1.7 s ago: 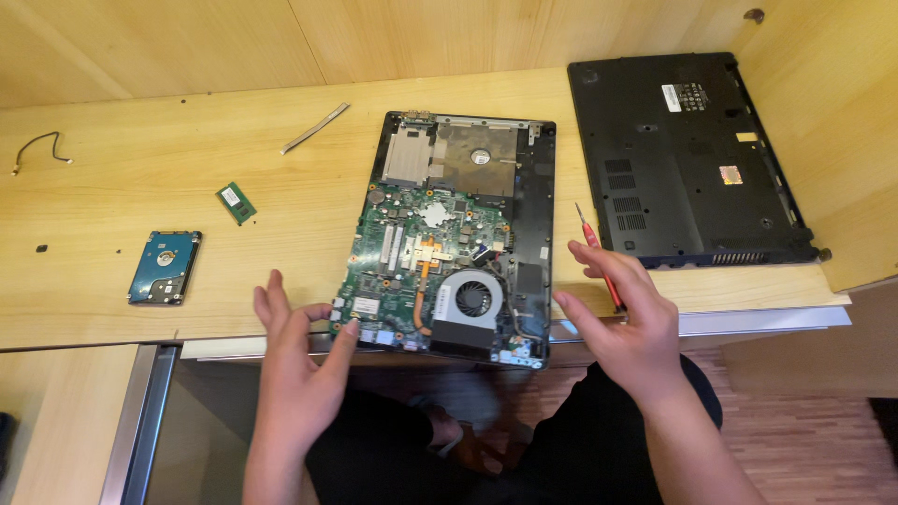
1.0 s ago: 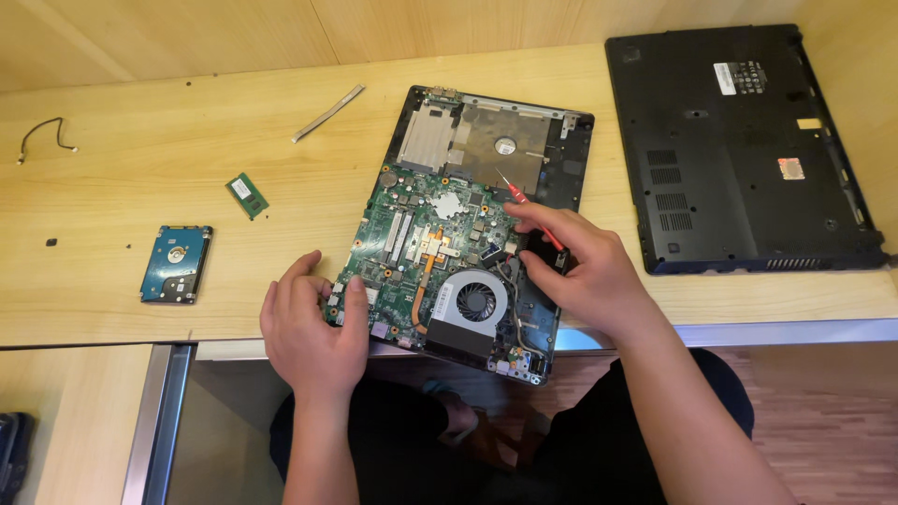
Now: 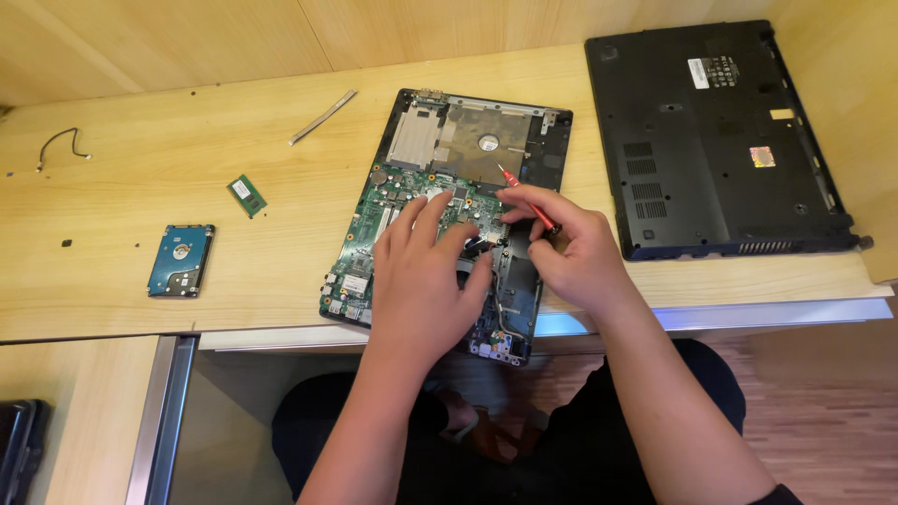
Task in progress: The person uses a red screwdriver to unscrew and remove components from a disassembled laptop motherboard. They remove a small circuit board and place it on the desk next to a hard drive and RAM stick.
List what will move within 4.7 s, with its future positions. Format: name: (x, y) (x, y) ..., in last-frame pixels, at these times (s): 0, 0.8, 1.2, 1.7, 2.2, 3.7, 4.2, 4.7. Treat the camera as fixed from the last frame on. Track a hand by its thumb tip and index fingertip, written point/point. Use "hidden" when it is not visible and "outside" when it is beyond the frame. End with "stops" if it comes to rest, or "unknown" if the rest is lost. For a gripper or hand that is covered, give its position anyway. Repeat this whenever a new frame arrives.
red screwdriver: (528, 201) (529, 205) (498, 247) (492, 240) (495, 242) (529, 194) (514, 211) (527, 209)
left hand: (483, 261)/(471, 236) (438, 242)/(440, 231) (431, 248)/(415, 225) (428, 248)/(414, 227) (424, 249)/(413, 238) (493, 265)/(476, 257) (488, 258)/(481, 266) (486, 258)/(483, 261)
right hand: (539, 247)/(503, 194) (525, 237)/(503, 199) (487, 256)/(479, 247) (492, 260)/(488, 231) (490, 263)/(487, 233) (512, 212)/(509, 198) (496, 243)/(499, 223) (507, 218)/(504, 210)

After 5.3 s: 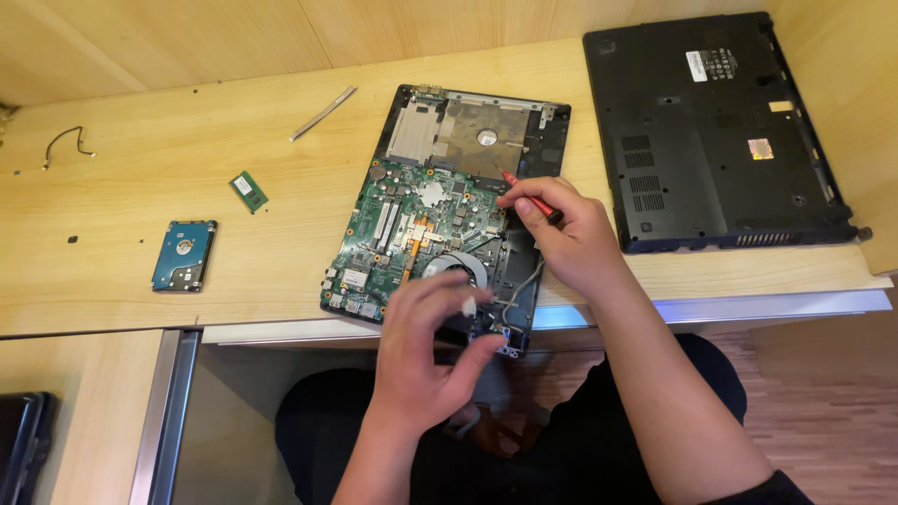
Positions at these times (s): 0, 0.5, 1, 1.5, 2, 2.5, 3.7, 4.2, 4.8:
open laptop with exposed motherboard: (452, 216) (451, 218) (451, 215) (449, 218) (439, 217) (427, 223) (446, 222) (454, 217) (463, 213)
red screwdriver: (529, 196) (525, 194) (526, 196) (527, 195) (437, 242) (411, 257) (509, 209) (497, 206) (618, 190)
left hand: (501, 336)/(476, 299) (452, 262)/(441, 254) (446, 253)/(456, 256) (381, 305)/(340, 263) (410, 328)/(340, 271) (405, 328)/(335, 271) (465, 323)/(421, 265) (462, 320)/(425, 259) (464, 315)/(417, 247)
right hand: (519, 203)/(505, 201) (516, 205)/(503, 200) (516, 208)/(502, 201) (513, 205)/(501, 195) (437, 349)/(416, 249) (431, 360)/(389, 264) (485, 268)/(486, 221) (490, 257)/(477, 207) (595, 217)/(589, 193)

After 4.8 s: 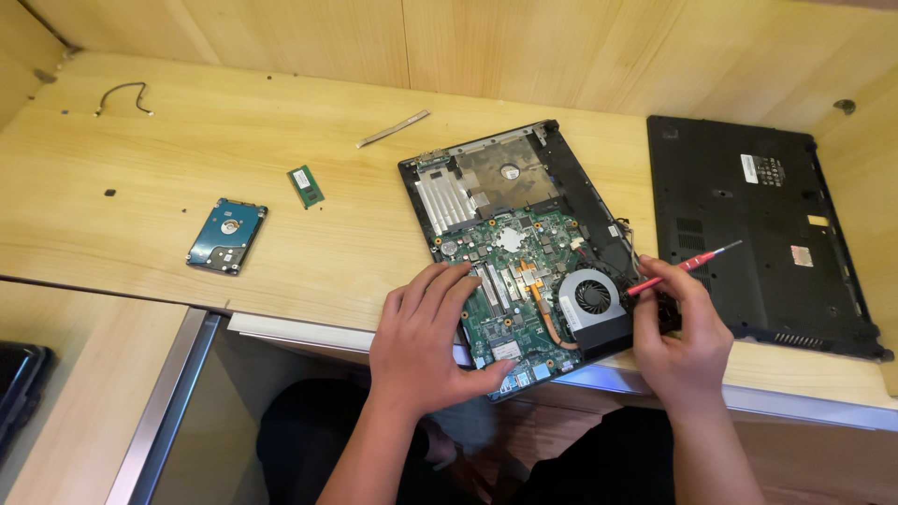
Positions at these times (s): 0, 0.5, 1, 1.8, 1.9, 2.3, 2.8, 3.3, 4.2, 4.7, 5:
open laptop with exposed motherboard: (528, 257) (537, 258) (529, 261) (527, 259) (528, 257) (531, 261) (523, 250) (523, 248) (509, 249) (497, 253) (501, 249)
left hand: (513, 357)/(479, 280) (487, 328)/(484, 285) (493, 339)/(493, 298) (522, 414)/(501, 298) (525, 414)/(501, 302) (524, 411)/(514, 318) (493, 370)/(499, 293) (509, 297)/(503, 256) (482, 301)/(472, 253) (463, 299)/(459, 257) (469, 297)/(466, 236)
right hand: (652, 288)/(654, 264) (656, 290)/(645, 264) (653, 288)/(640, 267) (662, 296)/(649, 266) (658, 297)/(646, 264) (653, 303)/(641, 271) (655, 300)/(644, 275) (663, 299)/(651, 275) stops

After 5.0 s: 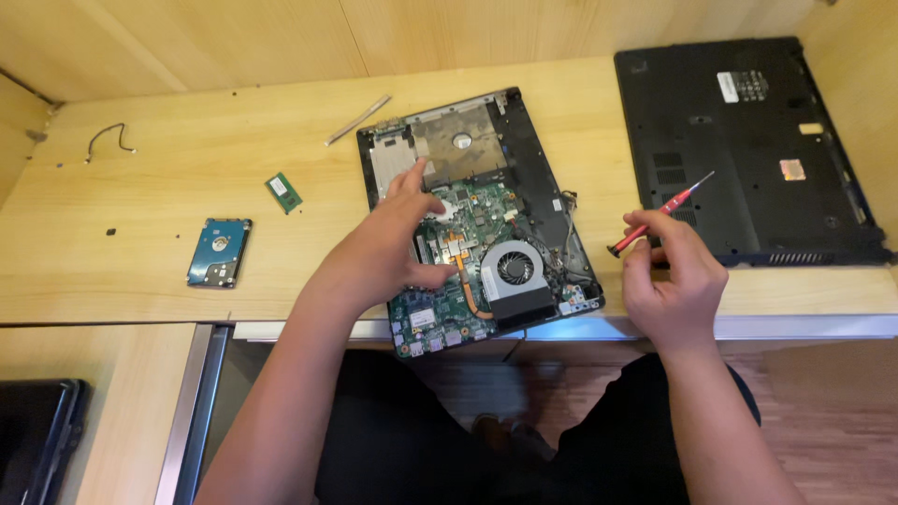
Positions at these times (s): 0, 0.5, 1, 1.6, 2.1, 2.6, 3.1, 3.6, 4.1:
open laptop with exposed motherboard: (474, 222) (475, 227) (476, 225) (474, 224) (471, 223) (473, 224) (474, 232) (473, 239) (473, 241)
red screwdriver: (662, 213) (614, 217) (604, 212) (610, 210) (609, 209) (608, 211) (613, 206) (625, 206) (629, 205)
left hand: (450, 274)/(438, 214) (443, 255)/(382, 208) (379, 237)/(373, 257) (401, 298)/(404, 298) (282, 258)/(280, 258) (391, 221)/(380, 207) (400, 214)/(373, 216) (443, 249)/(381, 189) (442, 284)/(447, 245)
right hand: (643, 237)/(630, 219) (576, 268)/(589, 230) (569, 267)/(581, 219) (579, 262)/(587, 219) (580, 258)/(585, 219) (583, 257)/(586, 219) (580, 252)/(588, 216) (583, 248)/(601, 209) (589, 253)/(606, 212)

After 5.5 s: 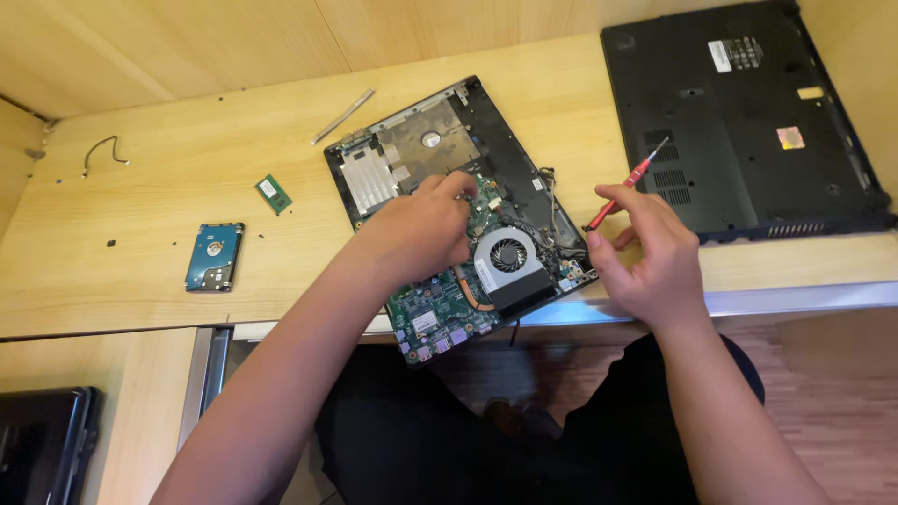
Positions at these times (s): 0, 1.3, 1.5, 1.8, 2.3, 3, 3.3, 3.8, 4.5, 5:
open laptop with exposed motherboard: (457, 222) (451, 215) (449, 215) (448, 213) (449, 212) (458, 214) (477, 224) (488, 235) (457, 209) (480, 207)
red screwdriver: (626, 184) (622, 183) (621, 185) (612, 188) (613, 188) (626, 188) (644, 274) (625, 317) (613, 285) (518, 339)
left hand: (455, 245)/(448, 233) (450, 233)/(436, 218) (489, 294)/(457, 209) (461, 347)/(484, 249) (459, 339)/(475, 247) (508, 357)/(415, 263) (478, 372)/(404, 264) (401, 280)/(382, 179) (448, 290)/(361, 238) (395, 348)/(342, 279)
right hand: (590, 233)/(599, 193) (588, 233)/(599, 196) (589, 232)/(598, 196) (578, 240)/(589, 200) (583, 240)/(589, 202) (574, 282)/(600, 193) (578, 315)/(616, 269) (576, 370)/(592, 301) (550, 334)/(584, 280) (507, 351)/(504, 324)

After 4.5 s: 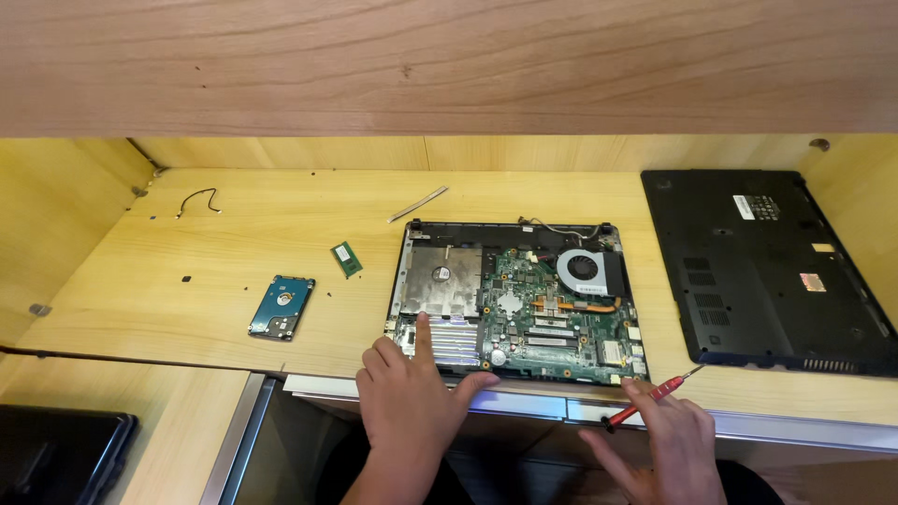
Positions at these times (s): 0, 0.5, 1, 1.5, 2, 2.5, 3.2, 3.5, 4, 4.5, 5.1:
open laptop with exposed motherboard: (514, 303) (535, 304) stops
red screwdriver: (652, 397) (579, 432) (466, 366) (443, 370) hidden hidden hidden hidden (443, 372) (551, 342) (637, 343)
left hand: (497, 377)/(420, 316) (449, 427)/(402, 351) (439, 426)/(426, 363) (440, 425)/(425, 365) (444, 428)/(421, 366) (442, 430)/(420, 370) (442, 428)/(421, 364) (442, 430)/(421, 365) (441, 426)/(420, 367) (419, 384)/(429, 400) (409, 386)/(427, 399)
right hand: (587, 440)/(623, 388) (568, 443)/(565, 415) (460, 364)/(457, 371) (425, 384)/(428, 386) (428, 376)/(443, 384) (424, 374)/(436, 377) (428, 377)/(408, 351) (434, 381)/(414, 356) (450, 377)/(410, 348) (546, 351)/(541, 309) (629, 339)/(647, 315)

